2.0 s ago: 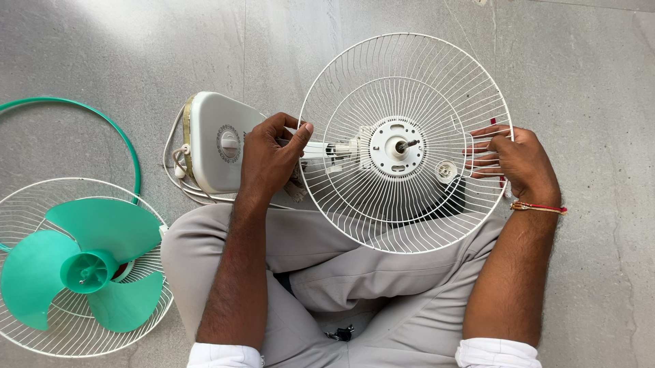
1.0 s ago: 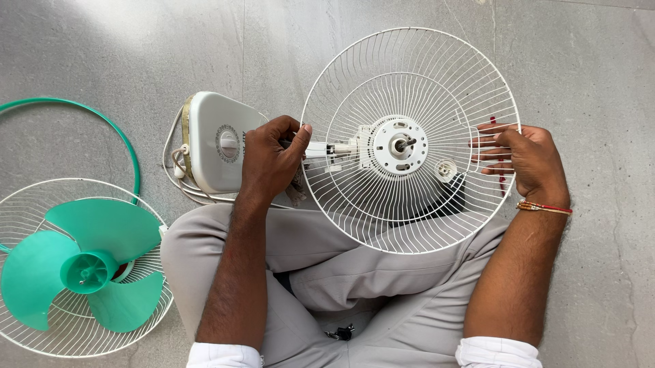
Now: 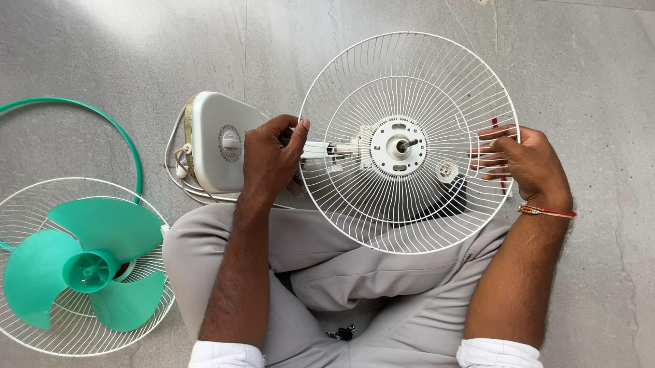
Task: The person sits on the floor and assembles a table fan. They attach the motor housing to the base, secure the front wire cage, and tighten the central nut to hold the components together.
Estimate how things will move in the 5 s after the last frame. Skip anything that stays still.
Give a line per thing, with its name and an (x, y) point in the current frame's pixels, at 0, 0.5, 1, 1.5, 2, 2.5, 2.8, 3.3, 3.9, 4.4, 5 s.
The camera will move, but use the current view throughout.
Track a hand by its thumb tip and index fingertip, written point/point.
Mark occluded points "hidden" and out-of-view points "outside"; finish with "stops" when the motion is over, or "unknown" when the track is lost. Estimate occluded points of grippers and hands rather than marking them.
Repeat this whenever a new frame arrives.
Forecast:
white wire rear fan guard: (408, 142) (406, 141) (405, 141) (410, 141) (410, 145) (387, 150) stops
white fan base with motor: (231, 146) (231, 146) (231, 146) (231, 146) (247, 145) (224, 138) (218, 142) stops
small round white blade cap: (447, 172) (447, 172) (447, 172) (447, 172) (447, 172) (441, 180) (445, 149) (437, 138) (441, 145) (428, 170) (428, 170)
crumpled grey cloth: (297, 187) (297, 187) (297, 187) (297, 187) hidden hidden hidden hidden hidden (279, 321) (377, 306)
left hand: (307, 122)/(304, 131) (308, 119)/(304, 130) (307, 118)/(303, 125) (291, 110)/(293, 117) (319, 150)/(317, 141) (293, 153)/(300, 140) (256, 136)/(258, 113) (266, 129)/(264, 114) (296, 172)/(289, 169) (305, 280)/(302, 274) (340, 257)/(342, 237)
right hand: (494, 137)/(484, 136) (492, 136)/(480, 136) (489, 136)/(478, 137) (504, 133)/(498, 134) (448, 165)/(452, 158) (446, 172)/(446, 165) (445, 147)/(447, 139) (436, 137)/(436, 127) (438, 142)/(441, 132) (518, 163)/(514, 163) (373, 311)/(377, 298)

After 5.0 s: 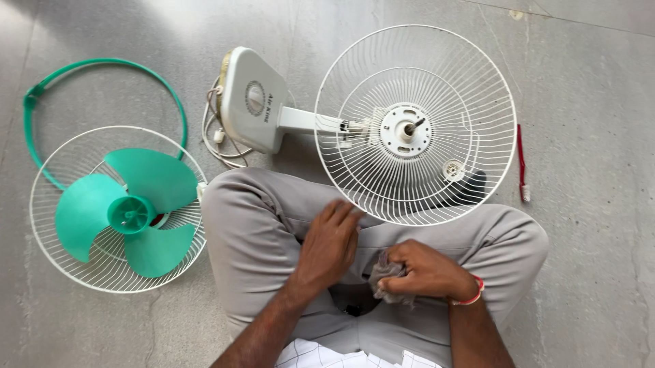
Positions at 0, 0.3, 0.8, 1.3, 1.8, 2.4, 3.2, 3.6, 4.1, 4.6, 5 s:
white wire rear fan guard: (413, 126) (413, 126) (413, 126) (413, 126) (413, 126) (413, 126) (413, 126) (413, 126) (413, 126) (409, 142) (409, 142)
white plastic lock nut: (202, 191) (202, 191) (202, 191) (202, 191) (202, 191) (202, 191) (349, 144) (405, 139) (412, 140) (408, 147) (408, 147)
crumpled grey cloth: (389, 279) (378, 279) (358, 296) (343, 309) (347, 308) (371, 303) (330, 257) stops
left hand: (358, 233)/(362, 214) (378, 206)/(375, 198) (388, 203)/(383, 190) (211, 283)/(205, 268) (236, 245)/(212, 222) (163, 206)/(140, 179) (346, 146)/(349, 140) (406, 128)/(406, 106) (401, 145)/(402, 123) (395, 166)/(396, 144) (396, 171)/(395, 142)
right hand: (384, 287)/(390, 278) (391, 292)/(391, 281) (351, 308)/(341, 300) (356, 314)/(345, 308) (357, 313)/(344, 308) (361, 308)/(354, 297) (400, 182)/(426, 120) (400, 159)/(406, 111) (405, 165)/(403, 117) (406, 165)/(402, 125) (409, 163)/(404, 124)

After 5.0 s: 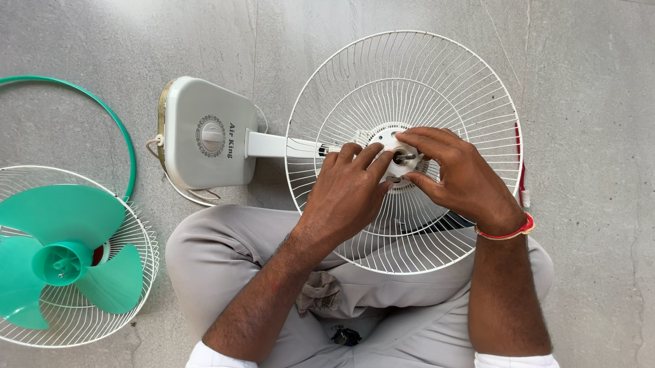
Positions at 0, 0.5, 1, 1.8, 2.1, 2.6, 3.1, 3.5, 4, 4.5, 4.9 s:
right hand: (404, 181)/(398, 136) (397, 185)/(413, 148) (412, 173)/(405, 138) (413, 169)/(405, 138) (413, 171)/(409, 138) (410, 184)/(422, 152) (415, 190)/(433, 170) (415, 190)/(441, 173) (411, 178)/(404, 138) (415, 172)/(403, 137) (412, 177)/(411, 143)

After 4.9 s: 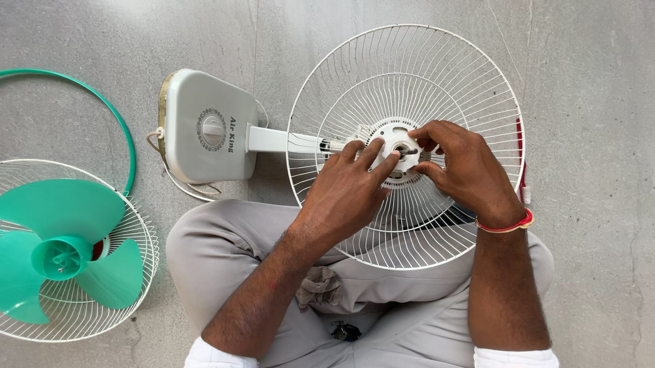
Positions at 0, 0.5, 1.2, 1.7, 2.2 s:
left hand: (386, 194)/(392, 154) (384, 199)/(392, 149) (383, 197)/(391, 146) (385, 189)/(390, 142) (384, 191)/(378, 134)
right hand: (412, 172)/(412, 137) (405, 167)/(411, 137) (400, 166)/(409, 141) (403, 167)/(410, 136) (411, 174)/(443, 162)

